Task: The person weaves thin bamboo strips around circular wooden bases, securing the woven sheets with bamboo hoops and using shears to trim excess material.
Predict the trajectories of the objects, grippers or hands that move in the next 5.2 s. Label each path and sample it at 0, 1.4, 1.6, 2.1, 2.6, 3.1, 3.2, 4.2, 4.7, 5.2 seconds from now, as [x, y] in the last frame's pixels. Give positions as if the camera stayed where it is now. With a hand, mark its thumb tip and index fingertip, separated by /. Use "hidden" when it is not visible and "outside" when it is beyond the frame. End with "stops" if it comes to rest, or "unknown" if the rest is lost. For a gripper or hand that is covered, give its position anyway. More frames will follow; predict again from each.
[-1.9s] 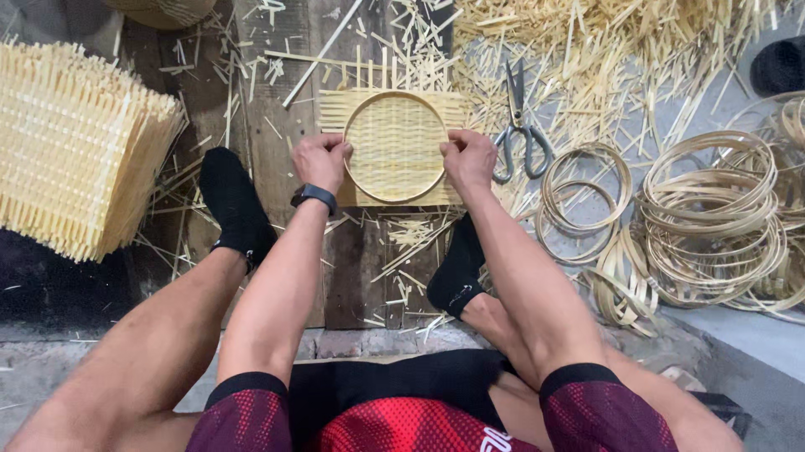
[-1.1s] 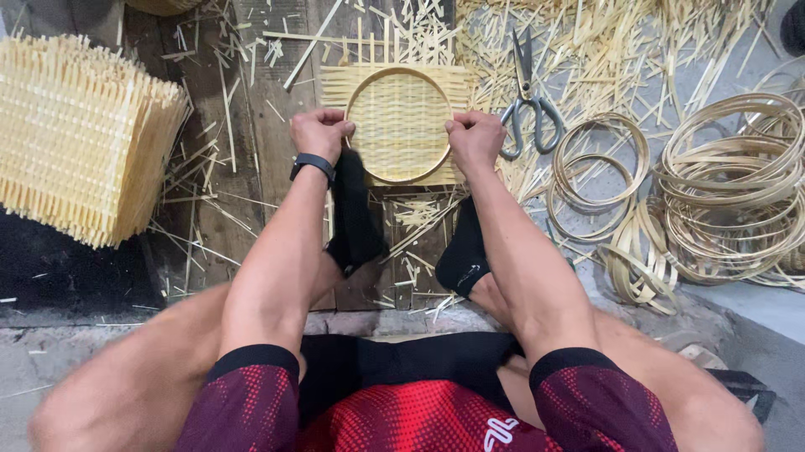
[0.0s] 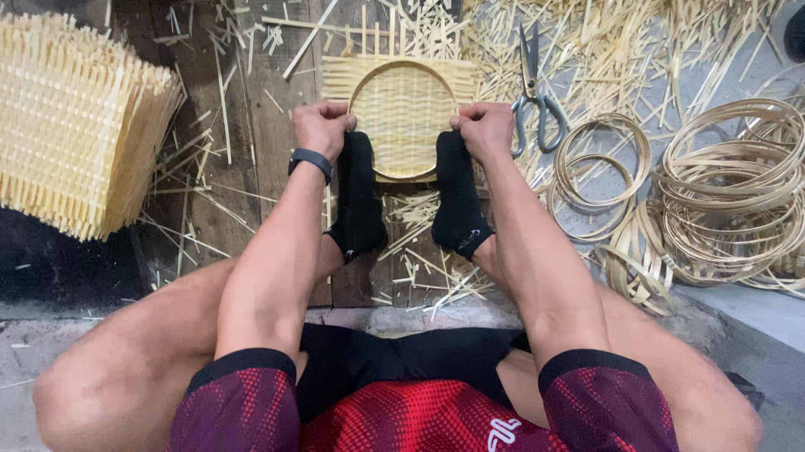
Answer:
round wooden mold: hidden hidden hidden hidden hidden [430, 118] [416, 123] [410, 138] stops
gray-handled shears: [532, 93] [532, 93] [532, 93] [532, 93] [532, 93] [532, 93] [532, 93] [500, 141] [478, 129] [476, 133]
woven bamboo sheet: [401, 119] [419, 119] [419, 116] [416, 128] [418, 128] [427, 125] [413, 129] [408, 143] stops
bamboo hoop: [402, 119] [417, 120] [418, 117] [417, 124] [419, 126] [429, 125] [415, 127] [410, 139] stops
left hand: [351, 118]/[348, 108] [411, 73]/[414, 66] [414, 73]/[414, 65] [413, 69]/[413, 68] [417, 82]/[414, 68] [421, 175]/[443, 156] [406, 198]/[422, 185] [425, 174]/[431, 112] [435, 168]/[426, 100] [435, 146]/[398, 67]
right hand: [456, 120]/[462, 115] [382, 180]/[388, 134] [384, 178]/[387, 129] [425, 93]/[428, 64] [471, 51]/[454, 66] [583, 141]/[583, 140] [545, 149]/[548, 145] [499, 163]/[519, 155] [497, 149]/[508, 135] [477, 158]/[504, 136]

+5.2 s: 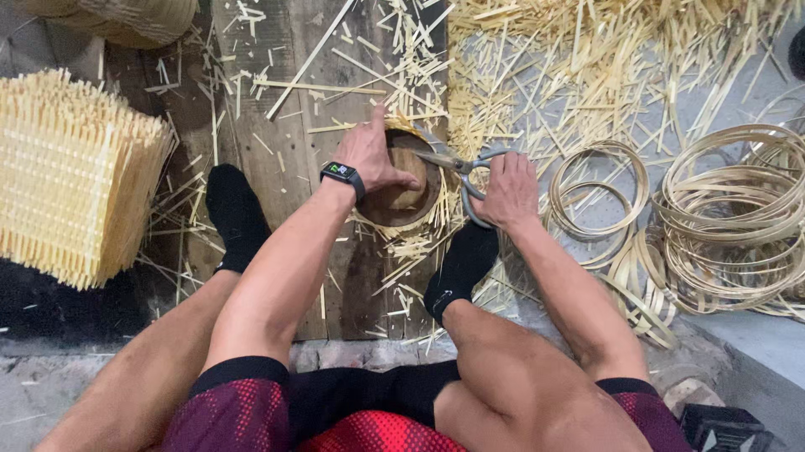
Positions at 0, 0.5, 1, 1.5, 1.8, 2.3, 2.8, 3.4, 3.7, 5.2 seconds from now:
gray-handled shears: [464, 167] [470, 164] [470, 161] [464, 160] [473, 162] [478, 163] [472, 154] [484, 158] [480, 165] [478, 156]
left hand: [417, 187]/[377, 104] [434, 200]/[388, 145] [411, 223]/[425, 154] [425, 206]/[409, 146] [411, 218]/[418, 156] [424, 212]/[420, 152] [398, 224]/[434, 178] [424, 201]/[407, 144] [427, 201]/[408, 145] [424, 218]/[423, 157]
right hand: [468, 190]/[496, 168] [477, 180]/[500, 163] [484, 181]/[505, 163] [474, 180]/[499, 159] [490, 175]/[506, 163] [480, 178]/[504, 158] [481, 175]/[506, 155] [485, 181]/[505, 162] [486, 184]/[508, 186] [487, 178]/[509, 161]

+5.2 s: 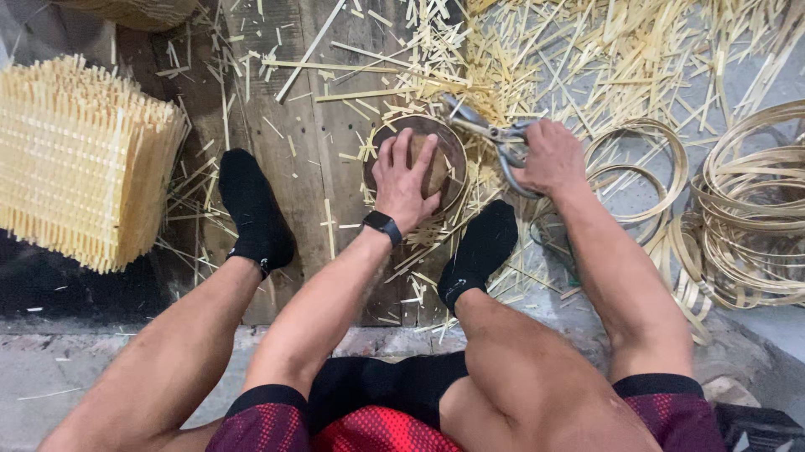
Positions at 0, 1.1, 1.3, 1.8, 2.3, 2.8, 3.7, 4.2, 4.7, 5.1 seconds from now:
round wooden mold: [415, 164] [428, 164] [427, 168] [423, 173] [422, 158] [429, 164] [433, 175] [395, 132] stops
gray-handled shears: [496, 134] [545, 102] stops
woven bamboo sheet: hidden hidden hidden hidden hidden [434, 145] [363, 86] hidden hidden hidden
bamboo hoop: [415, 166] [425, 167] [424, 169] [424, 172] [425, 155] [435, 147] [363, 86] hidden hidden hidden
woven bamboo sheet: [69, 163] [69, 163] [69, 163] [69, 163] [69, 163] [69, 163] [69, 163] [69, 163] [69, 163] [53, 127]
left hand: [437, 201]/[436, 136] [418, 112]/[409, 113] [397, 117]/[391, 114] [382, 172]/[380, 169] [396, 191]/[400, 189] [418, 171]/[413, 143] [369, 149]/[377, 127] unknown
right hand: [504, 158]/[529, 140] [467, 147]/[469, 151] [469, 154]/[472, 158] [466, 178]/[468, 188] [465, 180]/[459, 184] [441, 174]/[453, 156] [475, 187]/[466, 174] [465, 167]/[455, 173] [456, 170]/[449, 182] [456, 166]/[448, 177]

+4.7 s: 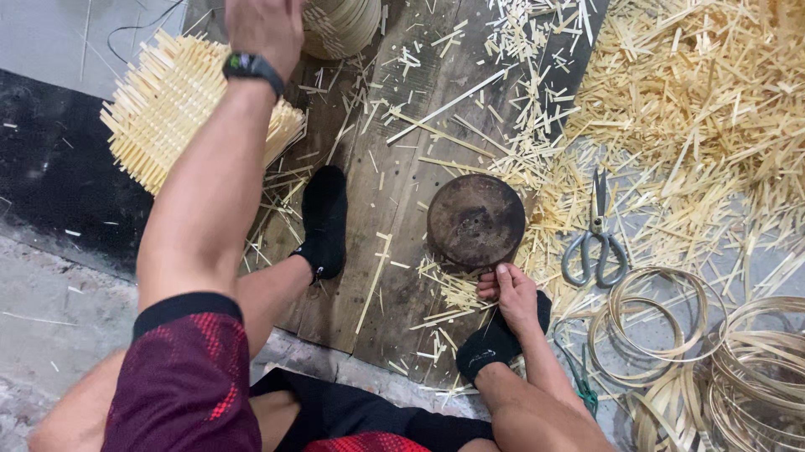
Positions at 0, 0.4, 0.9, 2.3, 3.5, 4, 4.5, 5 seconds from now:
woven bamboo sheet: [182, 110] [196, 111] [384, 157] [473, 231] stops
bamboo hoop: hidden hidden hidden hidden [702, 300] [539, 307] [521, 329] [521, 254]
left hand: [296, 17]/outside [253, 166]/[220, 137] [397, 199]/[400, 189] [449, 267]/[482, 245] [477, 271]/[493, 232] [518, 243]/[522, 248] [528, 215]/[508, 270] [478, 192]/[487, 211]
right hand: [500, 267]/[489, 274] [502, 263]/[490, 269] [538, 254]/[519, 250] [512, 248]/[521, 242] [648, 325]/[648, 322] [557, 278]/[577, 260] [524, 272]/[527, 260] [611, 260]/[577, 260]

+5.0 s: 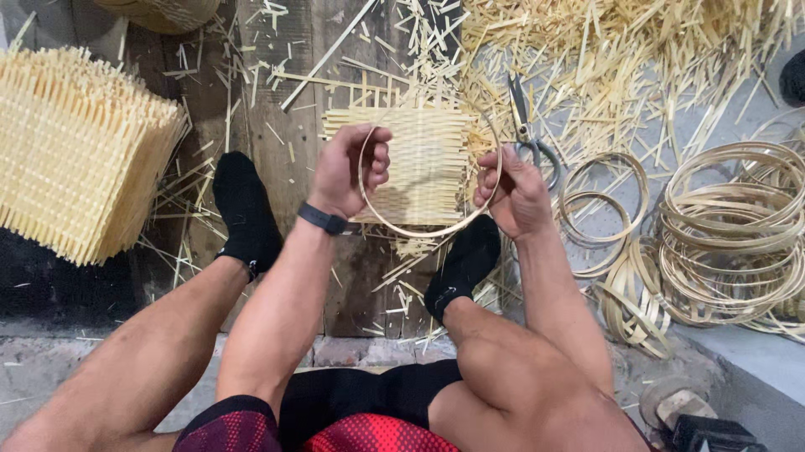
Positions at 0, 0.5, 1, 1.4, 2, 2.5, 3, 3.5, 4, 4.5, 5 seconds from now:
bamboo hoop: [430, 169] [431, 180] [433, 175] [419, 169] [388, 160] [392, 164] [394, 164] [392, 172] [402, 161] [395, 170] [393, 151]
left hand: [365, 118]/[382, 135] [378, 126]/[374, 147] [374, 122]/[375, 148] [337, 129]/[349, 135] [340, 162]/[336, 145] [342, 162]/[339, 153] [345, 164]/[337, 155] [342, 164]/[334, 159] [394, 118]/[396, 114] [390, 109]/[392, 113] [405, 132]/[401, 96]
right hand: [516, 146]/[487, 158] [507, 148]/[490, 175] [515, 133]/[505, 166] [499, 154]/[491, 162] [437, 157]/[441, 150] [443, 156]/[449, 152] [444, 156]/[451, 152] [437, 160]/[444, 151] [371, 220]/[369, 172] [405, 118]/[403, 118] [544, 101]/[547, 102]

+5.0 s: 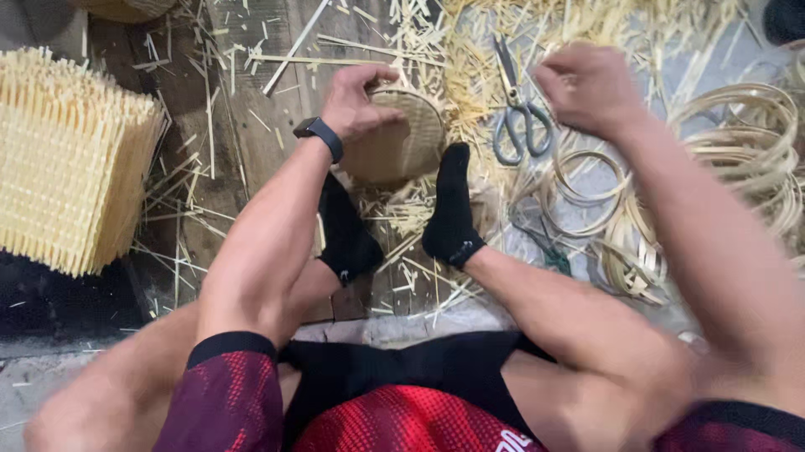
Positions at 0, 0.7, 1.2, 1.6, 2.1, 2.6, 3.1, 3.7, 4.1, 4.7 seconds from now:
round wooden mold: hidden [359, 153] [375, 147] [376, 153] [378, 159] stops
gray-handled shears: [513, 102] [501, 114] [490, 148] [449, 153] [457, 151] [446, 142] [450, 142] [454, 147] [449, 143] [458, 138]
woven bamboo sheet: [392, 136] [361, 151] [377, 148] [377, 156] [378, 159] stops
bamboo hoop: [392, 136] [359, 153] [375, 147] [376, 153] [378, 159] stops
left hand: [403, 115]/[397, 79] [351, 180]/[350, 154] [397, 181]/[399, 135] [409, 181]/[387, 127] [401, 184]/[388, 126] [396, 191]/[400, 132] [379, 198]/[408, 146] [402, 188]/[389, 128] [396, 198]/[402, 133] [394, 196]/[410, 144]
right hand: [542, 72]/[545, 74] [500, 159]/[521, 136] [481, 184]/[497, 180] [452, 173]/[477, 150] [469, 169]/[474, 161] [463, 159]/[482, 149] [469, 160]/[484, 144] [474, 162]/[485, 150] [470, 159]/[480, 146] [467, 159]/[487, 146]

